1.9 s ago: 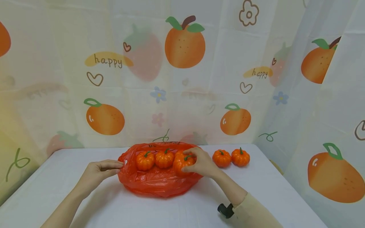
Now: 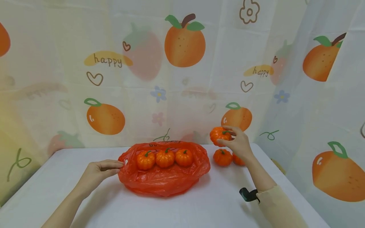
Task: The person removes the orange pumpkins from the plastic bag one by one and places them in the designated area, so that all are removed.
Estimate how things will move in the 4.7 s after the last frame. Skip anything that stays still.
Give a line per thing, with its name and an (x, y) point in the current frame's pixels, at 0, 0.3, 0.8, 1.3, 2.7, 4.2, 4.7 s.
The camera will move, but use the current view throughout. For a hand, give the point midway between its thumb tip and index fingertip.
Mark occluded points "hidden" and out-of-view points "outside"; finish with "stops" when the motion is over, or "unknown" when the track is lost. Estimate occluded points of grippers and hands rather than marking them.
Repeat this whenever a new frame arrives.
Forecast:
small orange pumpkin: (220, 136) (229, 135) (247, 137) (256, 143) (259, 156) stops
right hand: (216, 133) (226, 132) (244, 133) (253, 139) (258, 152) (261, 146) (254, 137)

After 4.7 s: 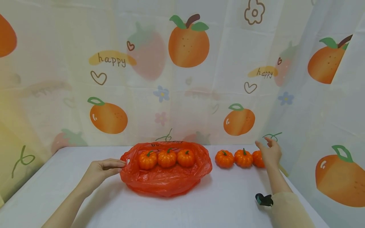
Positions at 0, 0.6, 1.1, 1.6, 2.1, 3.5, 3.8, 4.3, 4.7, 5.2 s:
right hand: (257, 138) (234, 130) (212, 130) (193, 135) (177, 143) (141, 145) (140, 150) (140, 154) (140, 158) (141, 157)

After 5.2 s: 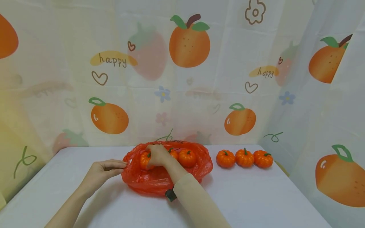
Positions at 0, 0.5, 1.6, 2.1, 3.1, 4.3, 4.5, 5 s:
small orange pumpkin: (149, 160) (148, 160) (158, 149) (167, 142) (190, 140) (215, 148) (218, 150) (226, 157)
right hand: (142, 158) (143, 158) (154, 148) (162, 141) (186, 138) (211, 146) (214, 148) (224, 155)

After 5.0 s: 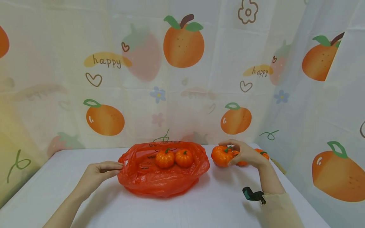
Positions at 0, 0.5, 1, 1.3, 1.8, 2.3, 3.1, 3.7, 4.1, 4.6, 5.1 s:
small orange pumpkin: (222, 156) (229, 163) (231, 171) (232, 175) stops
right hand: (220, 154) (226, 162) (229, 170) (229, 172) (229, 174) (230, 173) (228, 168) (225, 158) (220, 151) (212, 144) (198, 141)

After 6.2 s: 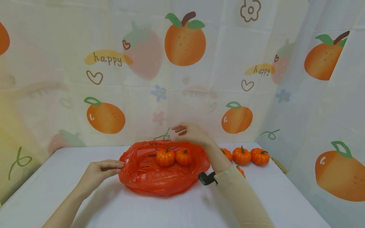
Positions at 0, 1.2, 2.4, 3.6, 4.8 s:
small orange pumpkin: (165, 158) (165, 158) (163, 158) (161, 158) (169, 150)
right hand: (169, 135) (159, 147) (158, 155) (156, 155) (165, 148)

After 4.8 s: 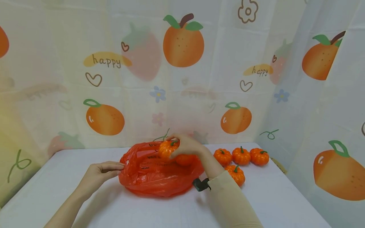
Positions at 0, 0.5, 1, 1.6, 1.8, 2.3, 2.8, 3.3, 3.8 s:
small orange pumpkin: (169, 151) (175, 148) (183, 143) (193, 141) (197, 141) (210, 142) (221, 146) (235, 152) (248, 158)
right hand: (164, 149) (170, 146) (178, 141) (188, 139) (192, 140) (205, 140) (217, 144) (231, 150) (243, 156)

